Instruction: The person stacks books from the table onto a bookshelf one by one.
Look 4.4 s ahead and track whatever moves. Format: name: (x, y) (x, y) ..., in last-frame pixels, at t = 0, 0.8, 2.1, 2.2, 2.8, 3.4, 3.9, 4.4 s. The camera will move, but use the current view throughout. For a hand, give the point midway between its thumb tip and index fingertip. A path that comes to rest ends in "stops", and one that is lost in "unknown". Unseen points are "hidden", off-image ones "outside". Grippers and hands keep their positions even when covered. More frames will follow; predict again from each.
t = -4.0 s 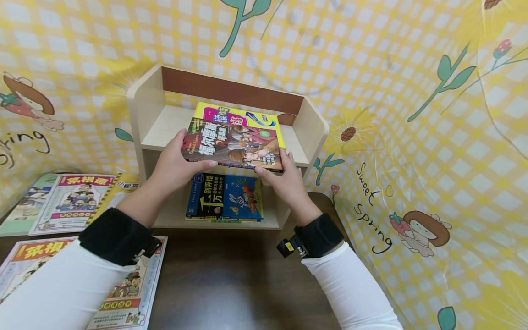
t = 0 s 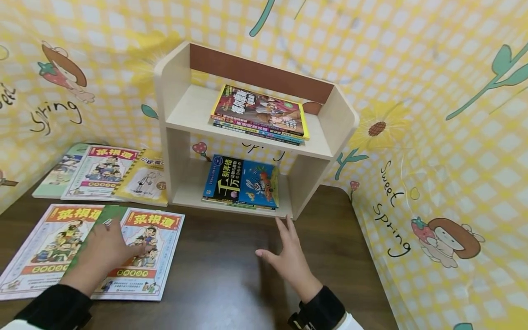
white book with red title banner and cartoon figures: (142, 251) hidden (230, 228) (233, 226) (235, 225) (243, 246) (245, 247) (240, 239)
right hand: (259, 231) (249, 249) (241, 229) (245, 227) (252, 223) (259, 228) (260, 228) (264, 219)

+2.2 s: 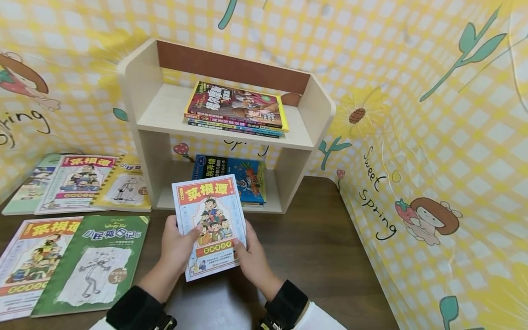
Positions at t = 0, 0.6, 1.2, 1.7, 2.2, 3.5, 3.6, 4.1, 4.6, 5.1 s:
white book with red title banner and cartoon figures: (210, 226) (213, 225) (221, 246) (223, 246) (218, 239) (215, 211) (215, 210) (218, 212) (221, 210) (220, 202)
left hand: (185, 219) (188, 218) (180, 214) (185, 233) (183, 231) (182, 213) (183, 213) (188, 215) (193, 214) (194, 210)
right hand: (230, 225) (238, 221) (245, 225) (246, 225) (249, 215) (241, 220) (243, 219) (244, 221) (241, 219) (243, 214)

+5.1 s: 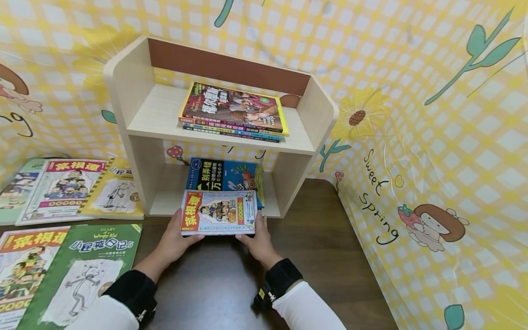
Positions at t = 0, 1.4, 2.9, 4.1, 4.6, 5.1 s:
white book with red title banner and cartoon figures: (219, 212) (222, 189) stops
left hand: (189, 217) (193, 198) (195, 194) (145, 218) (78, 254) (68, 270)
right hand: (241, 220) (242, 201) (242, 197) (228, 238) (225, 251) (226, 255)

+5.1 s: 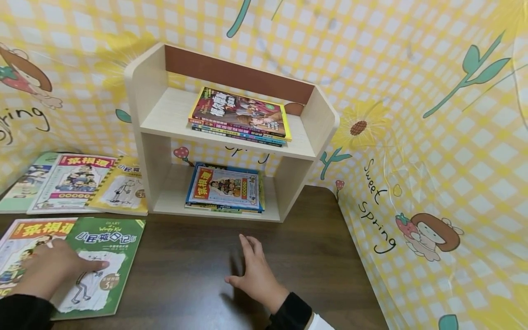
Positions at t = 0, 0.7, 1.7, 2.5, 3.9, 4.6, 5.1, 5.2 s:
green Diary of a Wimpy Kid book: (97, 264) (96, 266) (203, 246) (209, 242) (221, 255) (221, 233) (217, 206) (216, 202)
left hand: (74, 259) (81, 251) (184, 232) (189, 227) (183, 238) (182, 231) (176, 217) (175, 214)
right hand: (226, 253) (228, 255) (226, 237) (230, 239) (244, 234) (265, 209) (262, 216) (259, 217)

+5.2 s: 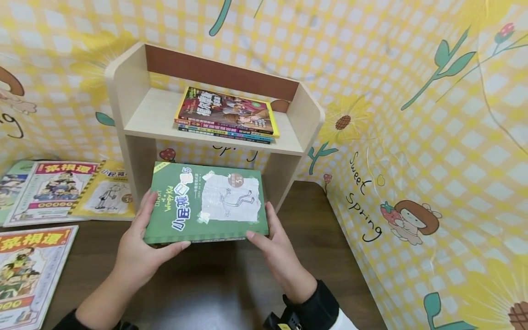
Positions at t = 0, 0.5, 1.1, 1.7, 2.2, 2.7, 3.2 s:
green Diary of a Wimpy Kid book: (207, 202) (210, 187) (219, 145) (222, 133) (223, 121) (224, 114) hidden
left hand: (166, 216) (166, 203) (173, 151) (179, 130) (182, 120) (189, 113) unknown
right hand: (251, 215) (253, 206) (257, 166) (256, 147) (257, 136) (256, 126) unknown

